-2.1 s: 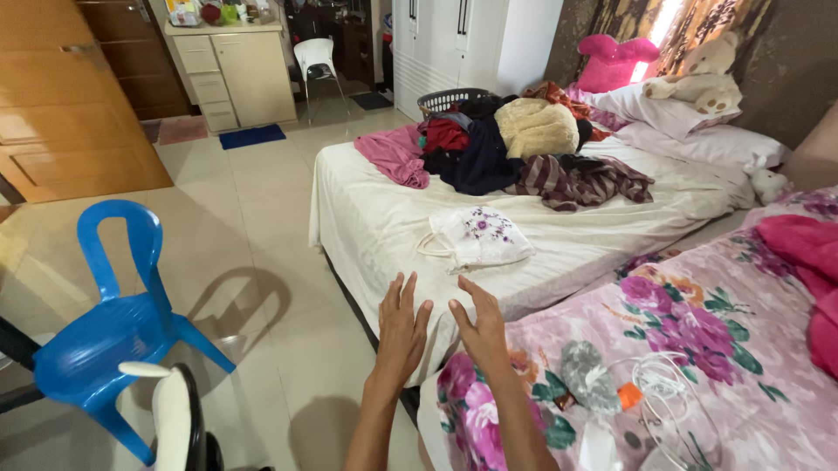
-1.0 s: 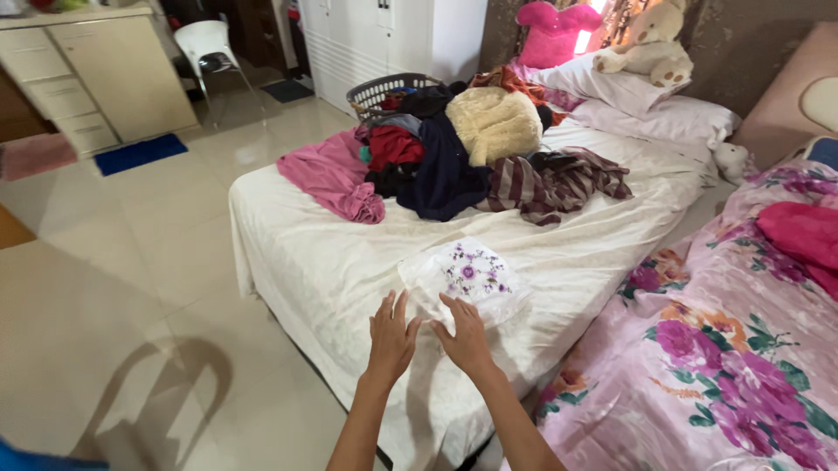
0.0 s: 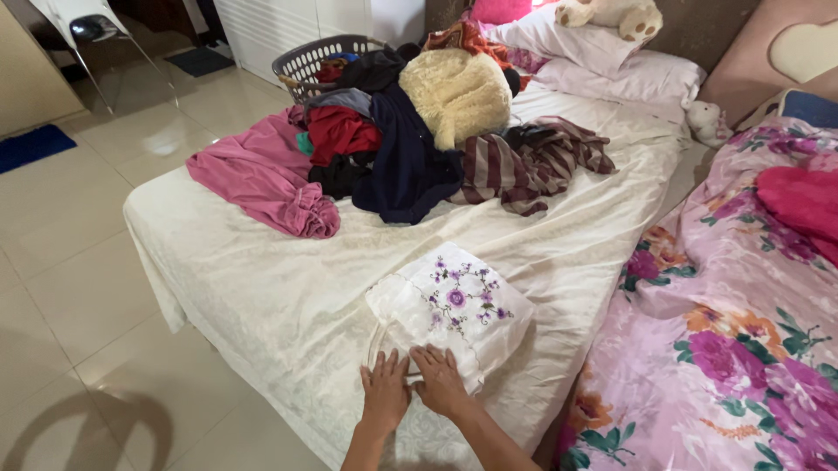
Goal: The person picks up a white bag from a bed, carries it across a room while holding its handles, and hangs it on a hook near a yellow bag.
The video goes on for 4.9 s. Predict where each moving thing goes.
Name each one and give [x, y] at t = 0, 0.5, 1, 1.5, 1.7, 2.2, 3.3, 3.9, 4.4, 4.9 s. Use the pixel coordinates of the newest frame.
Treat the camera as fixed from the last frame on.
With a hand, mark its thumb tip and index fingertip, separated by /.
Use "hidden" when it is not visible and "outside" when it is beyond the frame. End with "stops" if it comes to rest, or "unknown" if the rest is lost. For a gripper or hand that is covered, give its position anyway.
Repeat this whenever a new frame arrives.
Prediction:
white bag with purple flowers: [450, 311] [443, 324] [410, 316] [393, 343] [383, 373] outside hidden hidden hidden hidden
left hand: [406, 387]/[405, 356] [393, 386]/[389, 382] [350, 218]/[344, 219] [292, 186]/[283, 187] [287, 228]/[281, 227] [242, 366]/[233, 371] unknown
right hand: [417, 385]/[413, 350] [411, 385]/[418, 372] [403, 217]/[425, 218] [377, 179]/[393, 193] [363, 214]/[373, 220] [297, 325]/[303, 309] outside unknown

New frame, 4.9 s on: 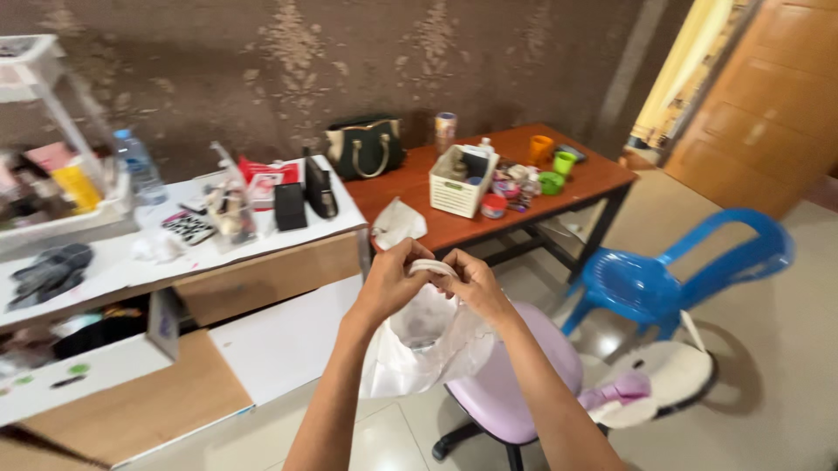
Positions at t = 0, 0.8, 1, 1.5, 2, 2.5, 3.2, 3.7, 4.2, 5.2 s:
white bag with purple flowers: [426, 340] [297, 331] [251, 338] [130, 389] [41, 437] outside outside outside outside hidden
left hand: [428, 269]/[427, 259] [250, 255]/[246, 247] [193, 250]/[198, 238] [76, 266]/[89, 261] outside outside outside unknown
right hand: [435, 278]/[439, 275] [281, 249]/[287, 263] [231, 252]/[228, 266] [120, 275]/[113, 263] outside outside outside outside unknown

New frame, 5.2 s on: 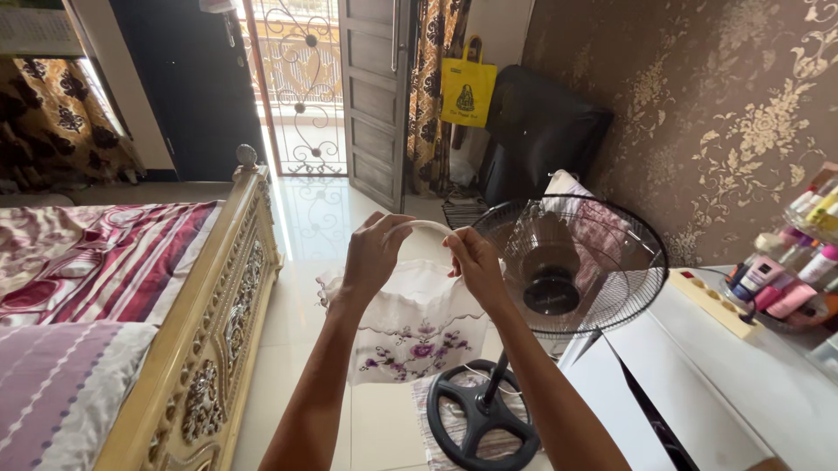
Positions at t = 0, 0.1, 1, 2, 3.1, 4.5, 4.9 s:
white bag with purple flowers: [412, 327] [413, 314] [391, 246] [411, 180] [410, 150] [445, 125] [447, 117]
left hand: [408, 226]/[410, 219] [408, 218]/[408, 213] [401, 170]/[402, 167] [409, 136]/[408, 133] [416, 110]/[417, 109] [451, 90]/[451, 88] [456, 83]/[457, 83]
right hand: [451, 237]/[445, 246] [449, 230]/[444, 239] [432, 185]/[427, 191] [442, 133]/[438, 140] [444, 114]/[441, 119] [471, 93]/[469, 97] [473, 86]/[473, 90]

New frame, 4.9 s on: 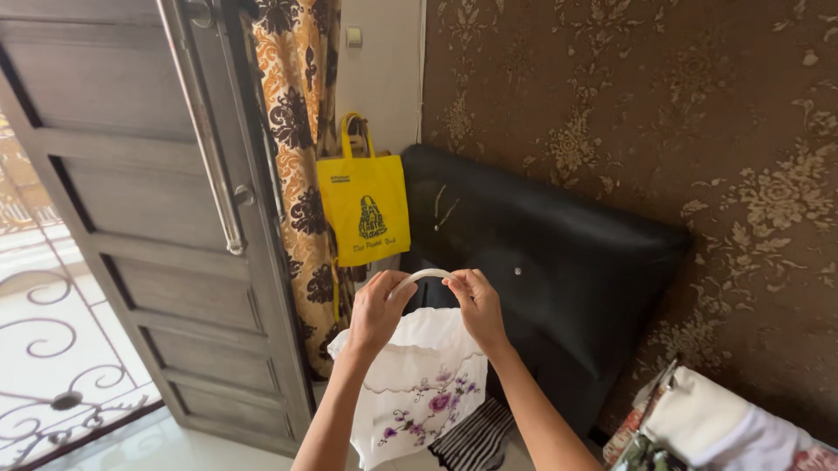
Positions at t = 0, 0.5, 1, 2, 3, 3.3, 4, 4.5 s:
white bag with purple flowers: [416, 382] [381, 303] [387, 268] [386, 211] [370, 182] [371, 182] [372, 186] [369, 190]
left hand: [411, 286]/[407, 280] [382, 240]/[379, 237] [384, 211]/[382, 208] [382, 168]/[378, 163] [359, 138]/[359, 126] [359, 139]/[363, 128] [360, 137]/[359, 127] [370, 193]/[364, 179]
right hand: [451, 278]/[446, 282] [417, 236]/[416, 237] [413, 210]/[412, 211] [402, 167]/[402, 169] [375, 135]/[375, 136] [373, 134]/[372, 137] [373, 141]/[369, 141] [382, 203]/[389, 193]

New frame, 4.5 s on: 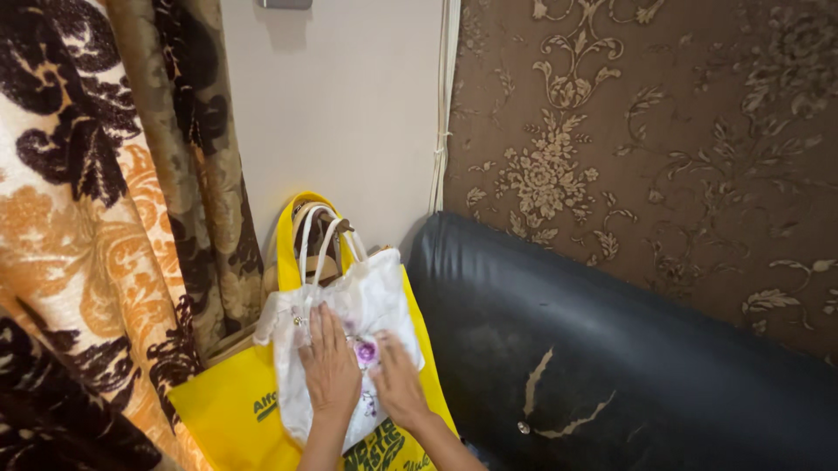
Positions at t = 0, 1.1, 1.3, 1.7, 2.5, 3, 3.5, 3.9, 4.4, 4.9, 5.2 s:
white bag with purple flowers: [346, 343] [356, 356] [355, 345] [352, 342] [283, 367] [283, 367] hidden hidden hidden hidden hidden
left hand: [349, 346]/[330, 313] [316, 229]/[317, 205] [314, 219]/[316, 195] [310, 250]/[311, 213] [378, 345]/[356, 302] [629, 466]/[592, 393] outside outside unknown
right hand: [377, 361]/[388, 330] [354, 234]/[354, 226] [351, 224]/[351, 215] [363, 235]/[359, 229] [461, 351]/[460, 334] outside outside unknown

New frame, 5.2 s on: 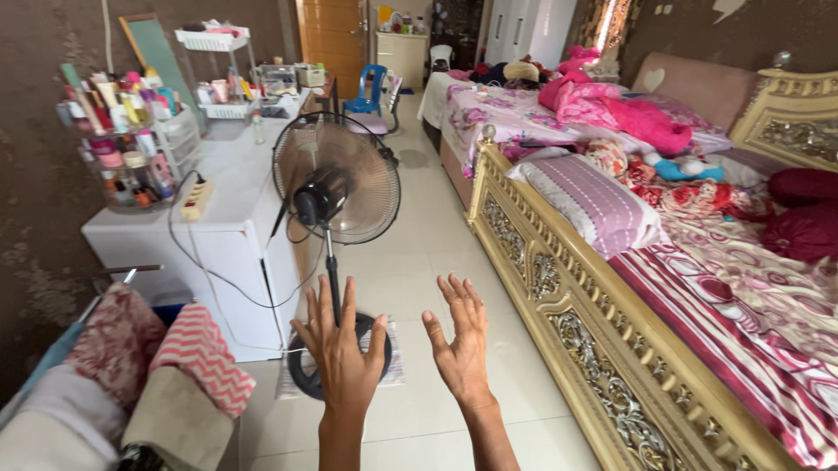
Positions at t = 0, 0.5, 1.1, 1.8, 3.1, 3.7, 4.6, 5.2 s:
left hand: [384, 318]/[348, 280] [437, 279]/[408, 243] [451, 223]/[428, 193] [473, 207]/[453, 182] [491, 179]/[476, 161] [450, 148]/[437, 131] [422, 126]/[410, 111] [399, 115]/[387, 101]
right hand: [423, 313]/[440, 280] [473, 278]/[491, 251] [478, 222]/[495, 201] [489, 206]/[501, 188] [507, 180]/[514, 165] [462, 151]/[468, 138] [431, 126]/[433, 113] [405, 115]/[408, 104]

